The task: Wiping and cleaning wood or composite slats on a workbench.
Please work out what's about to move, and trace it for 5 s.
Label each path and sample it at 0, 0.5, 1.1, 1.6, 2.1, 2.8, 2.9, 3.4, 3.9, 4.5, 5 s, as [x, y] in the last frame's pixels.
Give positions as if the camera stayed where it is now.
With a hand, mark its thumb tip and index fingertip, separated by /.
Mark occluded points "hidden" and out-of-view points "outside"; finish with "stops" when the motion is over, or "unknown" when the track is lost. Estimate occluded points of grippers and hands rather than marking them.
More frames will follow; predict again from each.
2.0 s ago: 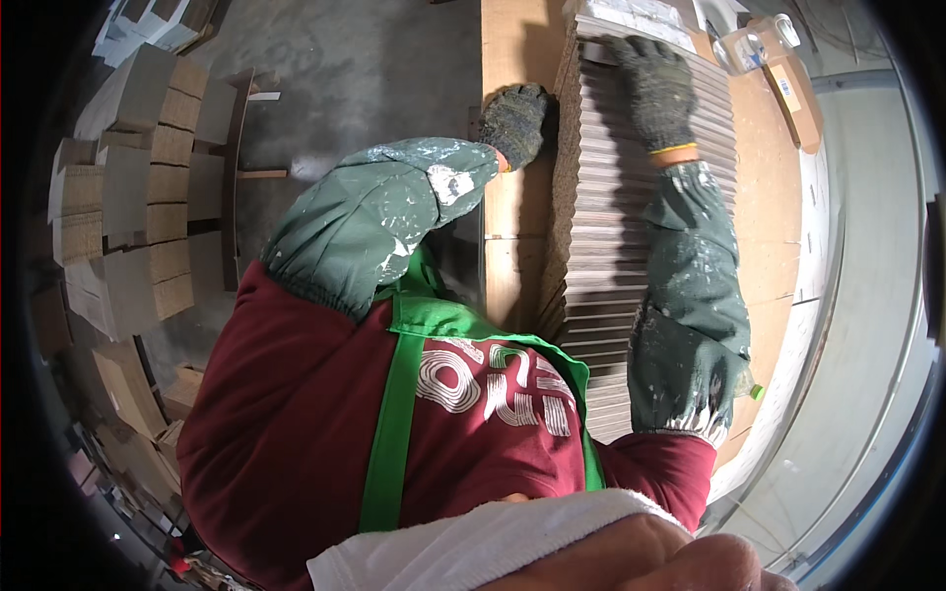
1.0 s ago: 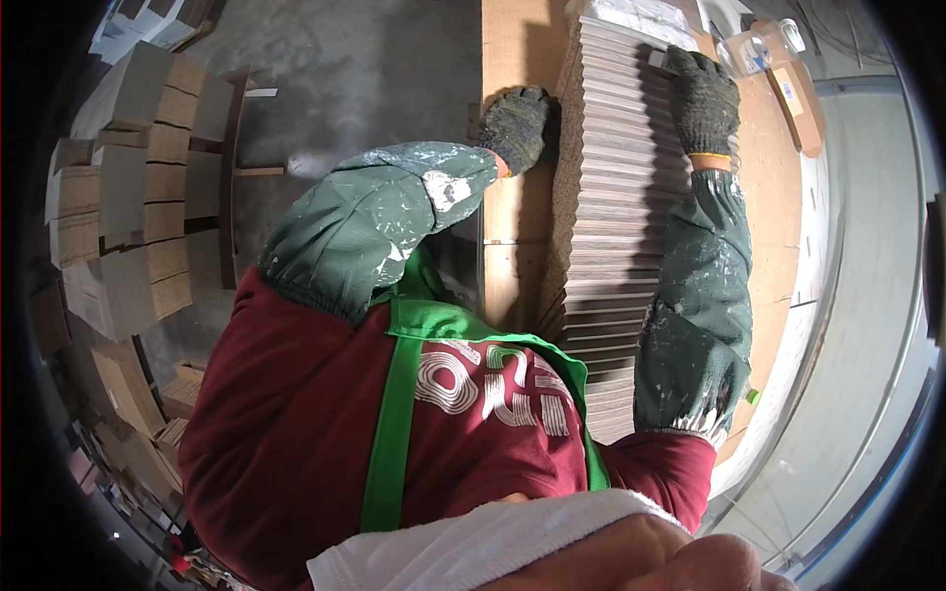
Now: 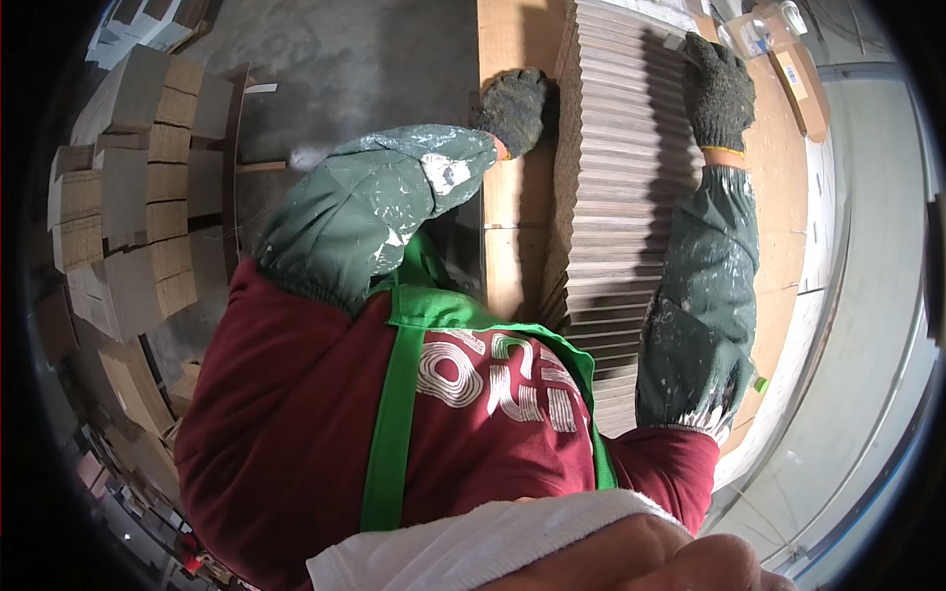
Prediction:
small grey sanding block: [676, 43] [617, 61] [616, 49] [697, 62] outside [782, 88] [787, 130] [729, 401] [751, 158] [779, 170] [635, 519]
left hand: [535, 111]/[541, 88] [539, 112]/[551, 89] [535, 110]/[548, 87] [531, 109]/[540, 90] [533, 112]/[546, 91] [517, 110]/[529, 78] [516, 107]/[527, 76] [528, 92]/[535, 70] [532, 101]/[540, 75] [518, 114]/[525, 79] [527, 74]/[532, 60]
right hand: [693, 66]/[684, 35] [648, 87]/[636, 52] [651, 67]/[630, 34] [711, 81]/[711, 55] [616, 9]/outside [785, 95]/[787, 84] [793, 143]/[802, 135] [732, 403]/[743, 394] [757, 177]/[765, 156] [788, 191]/[797, 170] [633, 523]/[640, 521]

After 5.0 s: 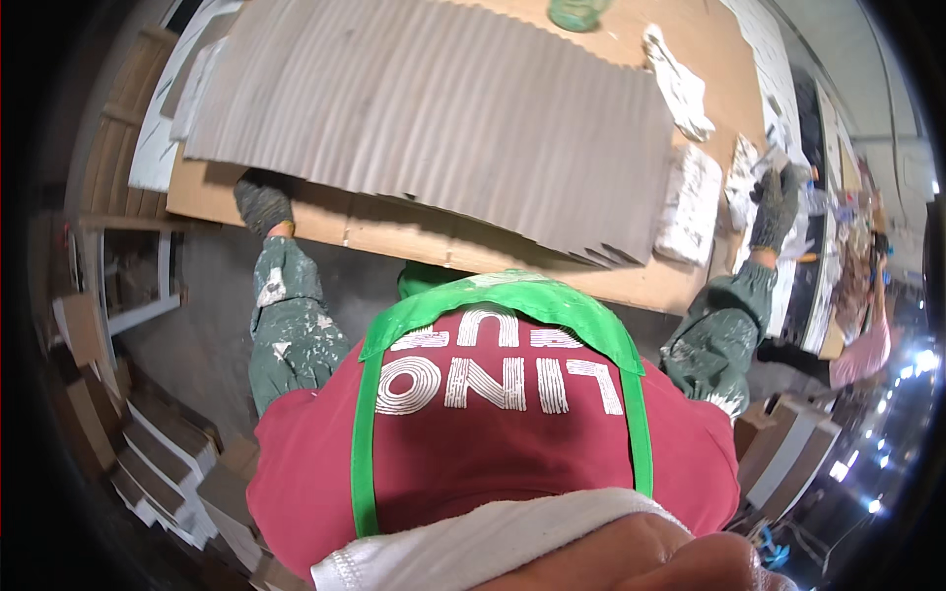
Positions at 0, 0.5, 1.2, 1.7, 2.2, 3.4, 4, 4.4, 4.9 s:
small grey sanding block: [769, 165] [773, 295] hidden hidden hidden hidden [752, 309] stops
row of grey wood-grain slats: [443, 111] [443, 111] [443, 111] [453, 111] [478, 116] [524, 145] [515, 139] [504, 128] [516, 131]
left hand: [268, 181]/[258, 175] [252, 178]/[251, 183] [191, 157]/[186, 162] [214, 93]/[199, 101] [309, 94]/[263, 92] [349, 55]/[318, 32] [342, 56]/[310, 41] [641, 294]/[674, 259] [618, 284]/[663, 240]
right hand: [770, 169]/[775, 160] [775, 292]/[782, 303] [779, 295]/[780, 305] [714, 186]/[719, 176] [683, 176]/[691, 165] [713, 215]/[706, 198] [713, 194]/[712, 184] [688, 100]/[691, 92] [685, 152]/[701, 123]

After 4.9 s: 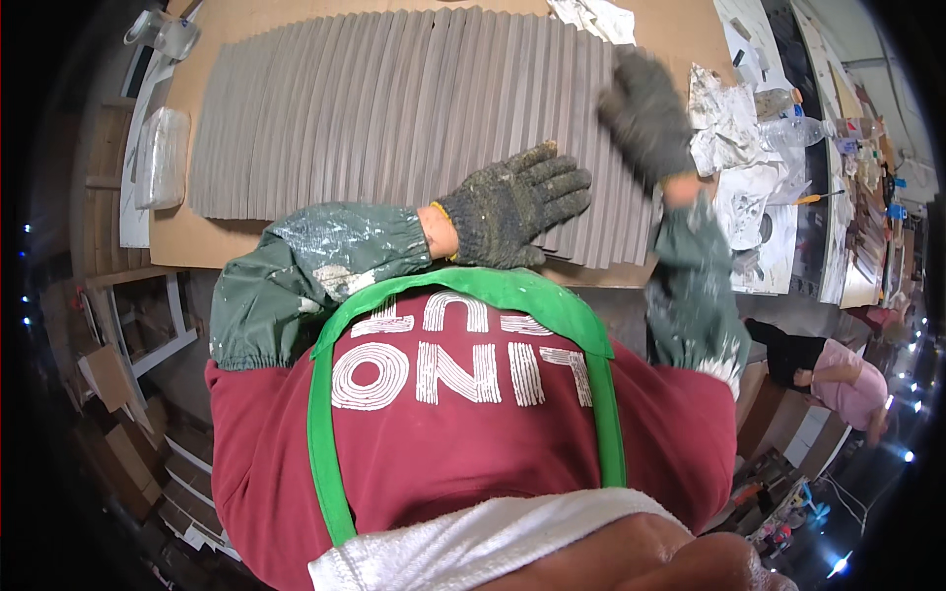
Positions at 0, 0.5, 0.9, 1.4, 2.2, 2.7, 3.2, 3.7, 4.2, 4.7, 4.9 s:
small grey sanding block: [743, 264] [743, 264] [743, 264] [743, 264] [743, 264] [734, 242] [742, 268] [736, 264] [720, 258] [727, 257] [729, 246]
row of grey wood-grain slats: [429, 118] [413, 115] [420, 108] [445, 130] [475, 134] [483, 122] [577, 152] stops
thin metal scraper blade: hidden hidden hidden hidden hidden hidden [769, 275] [743, 248] [740, 245] [757, 214] [757, 214]
left hand: [541, 259]/[587, 197] [497, 204]/[505, 135] [478, 185]/[492, 132] [635, 46]/[627, 32] [635, 41]/[613, 52] [614, 30]/[601, 8] [729, 274]/[734, 266] [733, 274]/[739, 255] [721, 256]/[723, 247] [728, 251]/[725, 243] [732, 240]/[730, 235]
right hand: [602, 90]/[620, 53] [559, 164]/[580, 108] [541, 190]/[563, 135] [543, 245]/[597, 227] [541, 262]/[586, 228] [740, 236]/[751, 241] [746, 276]/[740, 265] [752, 258]/[756, 248] [747, 260]/[751, 254] [763, 220]/[765, 215] [767, 223]/[766, 218]

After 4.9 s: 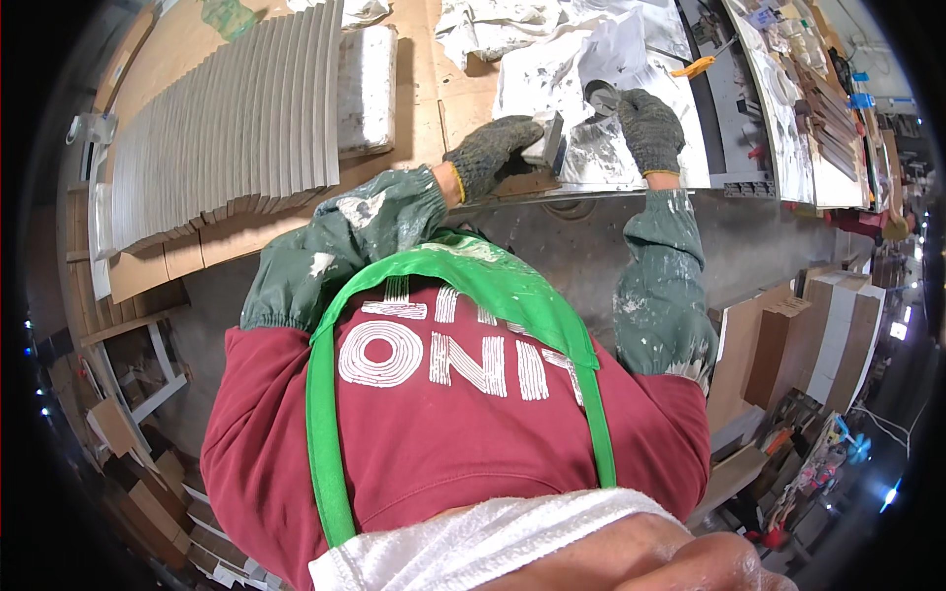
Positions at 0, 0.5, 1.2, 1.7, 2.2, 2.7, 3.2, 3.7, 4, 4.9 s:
small grey sanding block: [544, 139] [581, 110] [578, 115] [575, 115] [570, 115] [571, 120] [573, 121] [568, 125] [561, 127] [543, 87]
thin metal scraper blade: [609, 99] [625, 97] [615, 113] [612, 115] [629, 109] [604, 125] [605, 126] [631, 108] [630, 121] hidden
left hand: [538, 128]/[547, 127] [567, 102]/[572, 101] [569, 121]/[580, 119] [554, 134]/[569, 107] [561, 142]/[576, 120] [559, 134]/[572, 118] [555, 138]/[570, 115] [555, 117]/[568, 118] [547, 119]/[561, 120] [530, 125]/[548, 123]
right hand: [623, 102]/[627, 100] [649, 107]/[645, 103] [626, 118]/[622, 116] [625, 121]/[621, 116] [651, 116]/[648, 114] [623, 126]/[618, 124] [625, 127]/[625, 123] [651, 114]/[648, 112] [653, 124]/[649, 125] [557, 93]/[545, 74]

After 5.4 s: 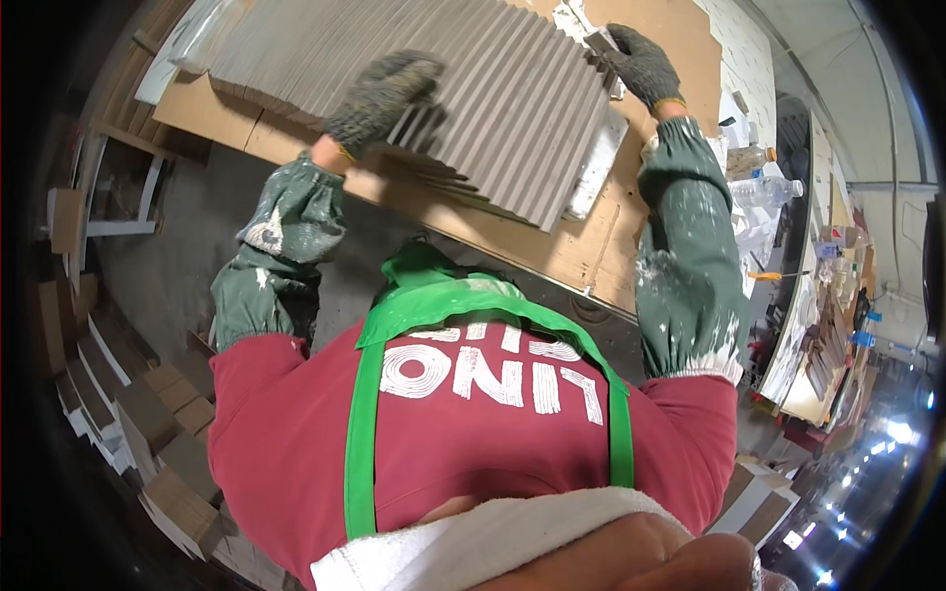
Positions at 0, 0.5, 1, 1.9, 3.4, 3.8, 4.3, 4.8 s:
small grey sanding block: [602, 46] [529, 222] [531, 249] [559, 70] [526, 42] [502, 118] [483, 151] [581, 24]
left hand: [430, 78]/[439, 70] [302, 11]/outside [312, 9]/outside [317, 7]/outside [308, 14]/outside [308, 8]/outside outside outside
right hand: [606, 50]/[615, 27] [543, 235]/[537, 197] [536, 244]/[541, 212] [562, 82]/[575, 57] [515, 47]/[547, 35] [500, 126]/[515, 106] [486, 156]/[513, 135] [577, 18]/[597, 23]

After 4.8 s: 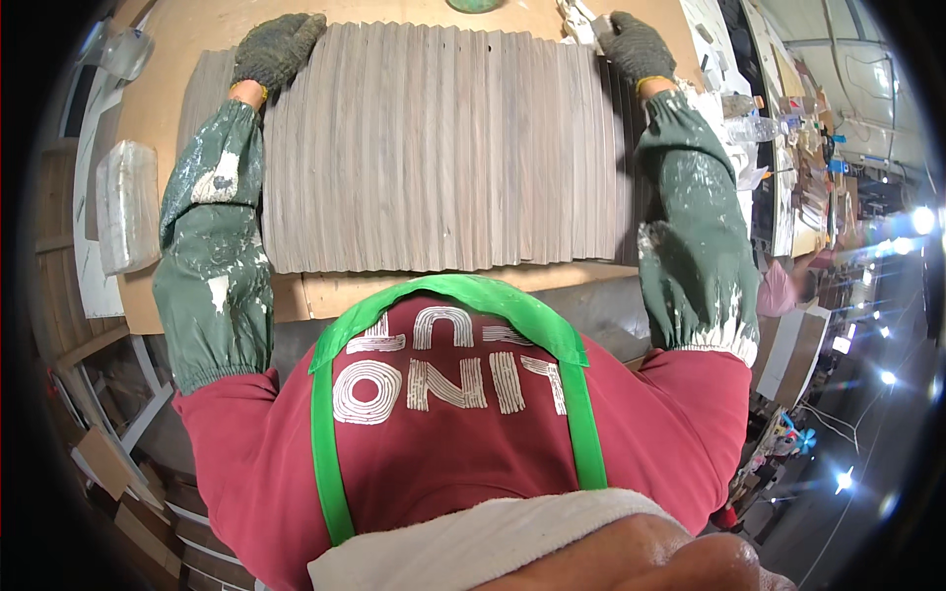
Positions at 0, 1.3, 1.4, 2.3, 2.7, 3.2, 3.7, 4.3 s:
small grey sanding block: [603, 31] [579, 43] [577, 74] [608, 192] [591, 25] [567, 79] [555, 243] [571, 246]
right hand: [604, 29]/[614, 24] [579, 54]/[587, 34] [579, 90]/[587, 68] [608, 194]/[625, 165] [588, 20]/[601, 8] [558, 93]/[561, 69] [559, 235]/[551, 207] [576, 279]/[573, 247]

